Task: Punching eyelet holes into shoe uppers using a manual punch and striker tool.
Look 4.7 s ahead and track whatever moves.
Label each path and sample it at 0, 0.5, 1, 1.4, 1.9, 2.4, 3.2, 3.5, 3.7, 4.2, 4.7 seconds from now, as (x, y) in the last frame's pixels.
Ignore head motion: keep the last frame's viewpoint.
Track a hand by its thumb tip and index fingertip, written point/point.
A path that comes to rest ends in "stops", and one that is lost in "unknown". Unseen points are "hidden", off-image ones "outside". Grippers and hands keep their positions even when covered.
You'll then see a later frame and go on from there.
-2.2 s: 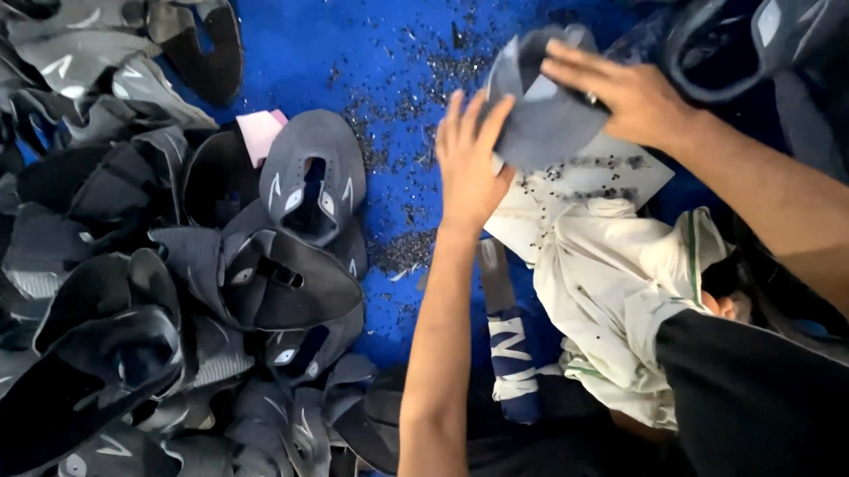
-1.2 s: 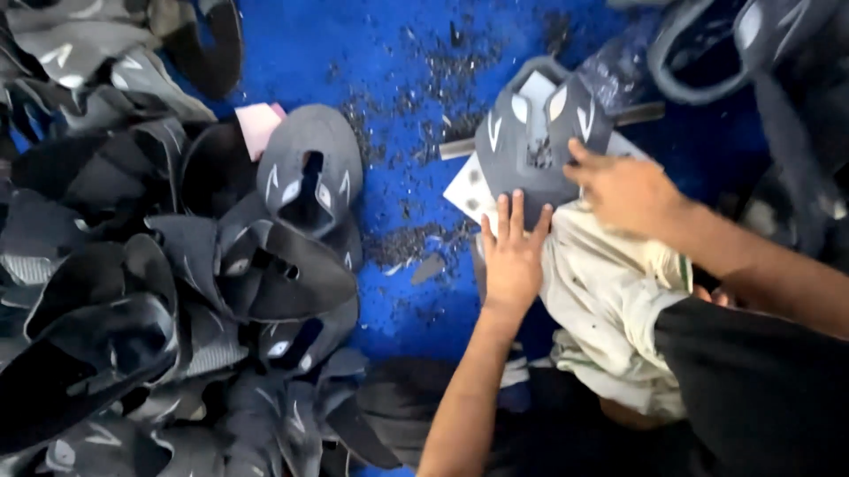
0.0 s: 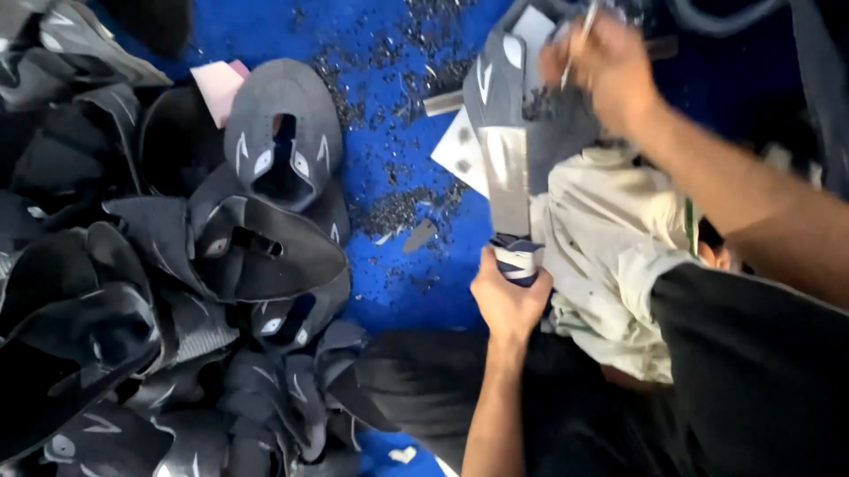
flat metal striker with cloth-wrapped handle: (511, 212) (451, 370) (344, 367) (491, 176) (546, 136) (405, 390) (455, 238) (409, 426) (505, 168) stops
small metal hole punch: (578, 46) (544, 83) (560, 52) (566, 37) (563, 22) (560, 6) (520, 76) (512, 80) (512, 81) stops
left hand: (541, 258)/(514, 248) (522, 270)/(477, 273) (523, 282)/(477, 275) (539, 234)/(507, 222) (561, 206)/(528, 197) (533, 259)/(454, 232) (521, 278)/(486, 281) (506, 327)/(437, 313) (528, 232)/(496, 224) (524, 225)/(494, 218) (528, 220)/(494, 210)
right hand: (561, 52)/(557, 62) (542, 89)/(534, 94) (552, 47)/(541, 56) (564, 18)/(552, 28) (562, 53)/(543, 53) (548, 15)/(546, 21) (510, 76)/(504, 82) (504, 87)/(502, 89) (515, 109)/(504, 104) (513, 98)/(501, 91) (512, 91)/(496, 80)

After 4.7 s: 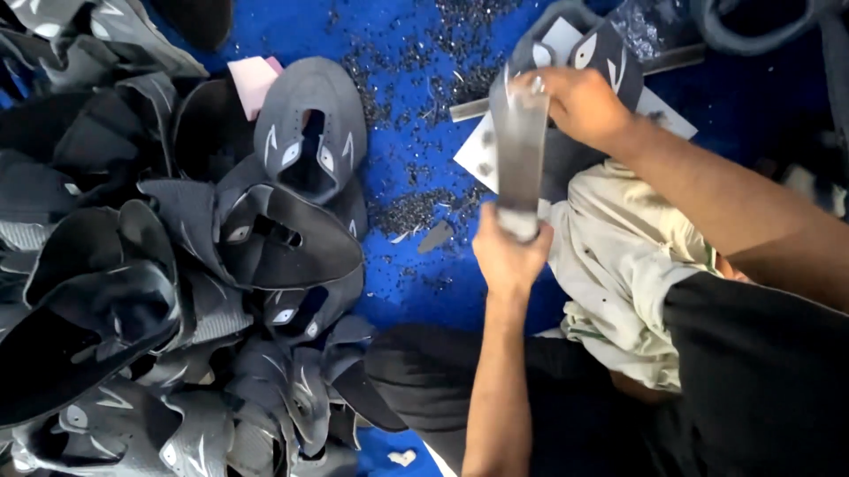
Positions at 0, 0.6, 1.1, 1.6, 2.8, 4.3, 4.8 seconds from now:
flat metal striker with cloth-wrapped handle: (519, 166) (535, 142) (477, 396) (512, 323) (527, 333) stops
small metal hole punch: (537, 86) (543, 46) (548, 10) hidden hidden outside (646, 24)
gray shoe upper with white markings: (568, 86) (568, 86) (568, 86) (568, 86) (583, 86) (145, 242) (145, 242)
gray shoe upper with white markings: (763, 24) (763, 24) (763, 24) (763, 24) (763, 24) outside (563, 111)
left hand: (544, 219)/(510, 207) (540, 209)/(514, 201) (498, 251)/(448, 240) (510, 318)/(481, 298) (603, 206)/(573, 157) outside (521, 189)/(546, 141)
right hand: (535, 90)/(520, 78) (544, 70)/(529, 60) (542, 22)/(532, 21) outside (692, 71)/(668, 85) (617, 26)/outside (634, 131)/(599, 94)

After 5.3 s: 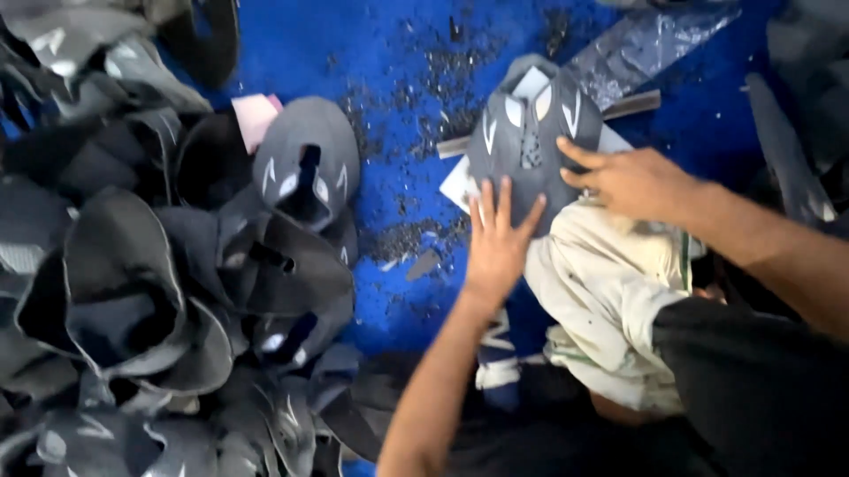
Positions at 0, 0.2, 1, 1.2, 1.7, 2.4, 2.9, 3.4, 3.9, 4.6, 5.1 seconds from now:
flat metal striker with cloth-wrapped handle: (497, 358) (497, 358) (424, 256) (462, 351) (410, 250) (361, 291) (462, 179) (500, 188) (526, 136) (435, 409) (390, 262)
small metal hole punch: (593, 116) (590, 132) (537, 115) (538, 143) (552, 96) (543, 82) (542, 78) (553, 65) (535, 87) (513, 114) (512, 98)
gray shoe upper with white markings: (535, 143) (530, 129) stops
left hand: (515, 232)/(549, 197) (522, 260)/(529, 222) (521, 337)/(434, 289) (531, 282)/(506, 274) (518, 298)/(485, 295) (515, 275)/(472, 273) (527, 247)/(487, 239) (540, 238)/(509, 230) (538, 207)/(507, 200) (499, 332)/(449, 326) (507, 274)/(471, 273)
right hand: (611, 191)/(563, 174) (591, 151)/(562, 123) (537, 121)/(534, 124) (539, 147)/(530, 146) (543, 94)/(537, 102) (536, 74)/(526, 86) (548, 43)/(536, 62) (555, 51)/(549, 67) (554, 69)/(536, 65) (507, 120)/(497, 123) (506, 88)/(501, 94)

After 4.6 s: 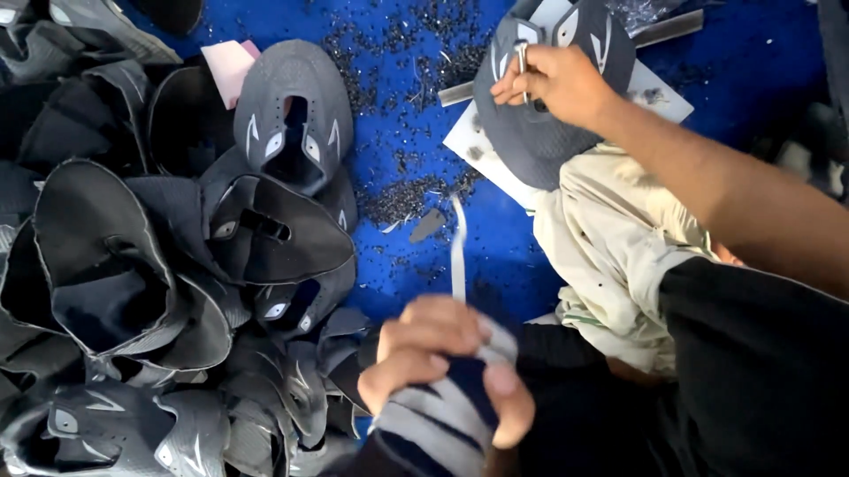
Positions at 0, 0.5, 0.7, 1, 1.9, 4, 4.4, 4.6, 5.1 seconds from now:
flat metal striker with cloth-wrapped handle: (438, 417) (389, 248) (460, 318) (453, 168) (508, 133) (523, 355) stops
small metal hole punch: (523, 72) (522, 53) (524, 77) (525, 37) hidden hidden hidden (702, 138) hidden
gray shoe upper with white markings: hidden hidden hidden hidden hidden hidden (584, 159) (605, 159) (609, 217)
left hand: (507, 332)/(452, 327) (516, 261)/(476, 259) (526, 242)/(492, 235) (519, 234)/(485, 234) (534, 213)/(498, 200) (504, 287)/(500, 271) (545, 140)/(489, 112) (528, 170)/(513, 154) (509, 235)/(516, 189)
right hand: (516, 79)/(505, 83) (516, 41)/(509, 48) (520, 79)/(509, 79) (520, 30)/(514, 41) (527, 57)/(508, 54) unknown

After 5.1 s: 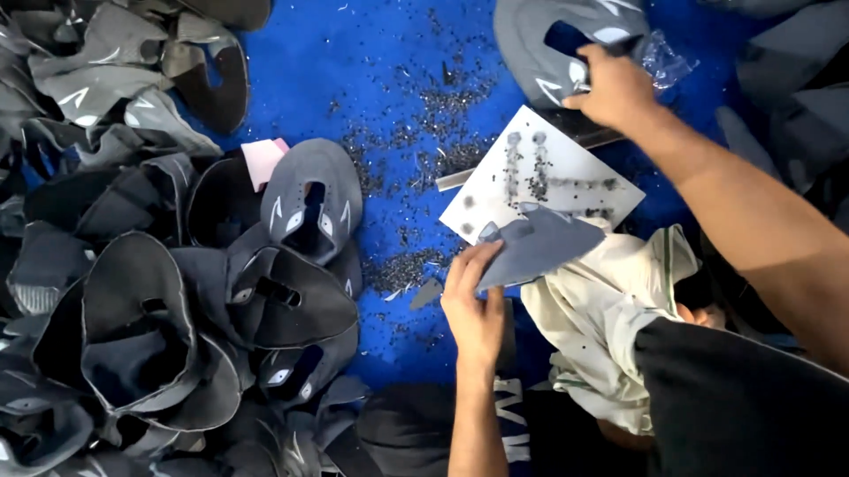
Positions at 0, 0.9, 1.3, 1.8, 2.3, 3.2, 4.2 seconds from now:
flat metal striker with cloth-wrapped handle: (509, 411) (509, 411) (509, 411) (509, 411) (508, 331) (511, 242) (365, 333)
small metal hole punch: hidden hidden hidden hidden (557, 148) (559, 141) (553, 131)
gray shoe upper with white markings: (537, 246) (535, 70) (543, 176) (543, 177) (522, 165) stops
gray shoe upper with white markings: (570, 46) (634, 80) (672, 100) stops
left hand: (493, 283)/(497, 243) (487, 102)/(495, 63) (530, 260)/(550, 211) (539, 266)/(551, 229) (538, 369)/(496, 329) (544, 291)/(519, 284) (522, 307)/(467, 292)
right hand: (568, 96)/(581, 54) (602, 67)/(608, 60) (614, 246)/(580, 196) (601, 231)/(578, 211) (550, 159)/(543, 160) (552, 152)/(541, 156) (543, 133)/(539, 138)

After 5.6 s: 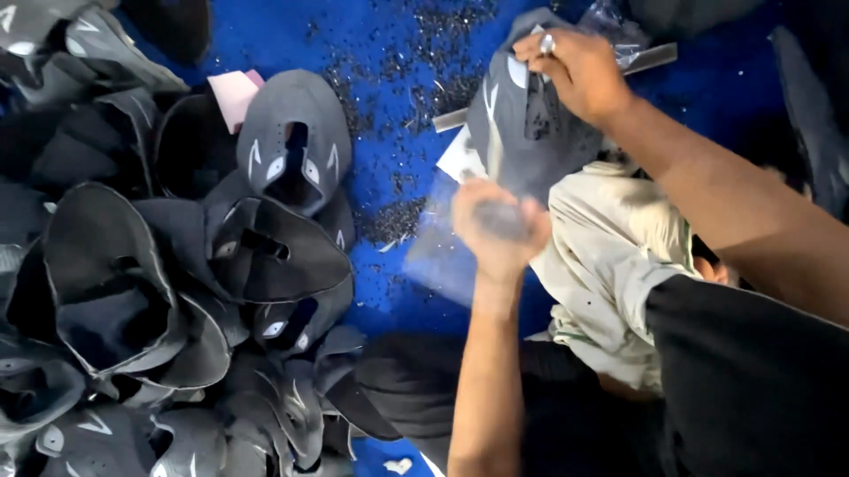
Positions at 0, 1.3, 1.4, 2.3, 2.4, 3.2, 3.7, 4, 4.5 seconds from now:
flat metal striker with cloth-wrapped handle: (471, 238) (379, 395) (433, 382) (438, 178) (384, 387) (429, 336) (522, 318) stops
small metal hole punch: (547, 49) (518, 73) (518, 79) (522, 40) (521, 34) (518, 44) (620, 19) (628, 4) hidden
gray shoe upper with white markings: (533, 109) (533, 109) (533, 109) (533, 109) (533, 109) (533, 109) (533, 109) (515, 21) hidden
gray shoe upper with white markings: (690, 16) (690, 16) (690, 16) (690, 16) (690, 16) (690, 16) (690, 16) (690, 16) (529, 164)
left hand: (544, 202)/(503, 183) (497, 318)/(431, 306) (500, 295)/(446, 289) (517, 239)/(472, 232) (515, 275)/(449, 269) (510, 200)/(465, 198) (476, 257)/(446, 241) (445, 70)/(414, 59) (472, 188)/(433, 165)
right hand: (539, 53)/(531, 52) (509, 75)/(504, 79) (507, 85)/(504, 86) (508, 26)/(510, 36) (511, 34)/(508, 37) (508, 55)/(502, 51) (595, 31)/(596, 17) (599, 19)/outside (587, 165)/(564, 154)

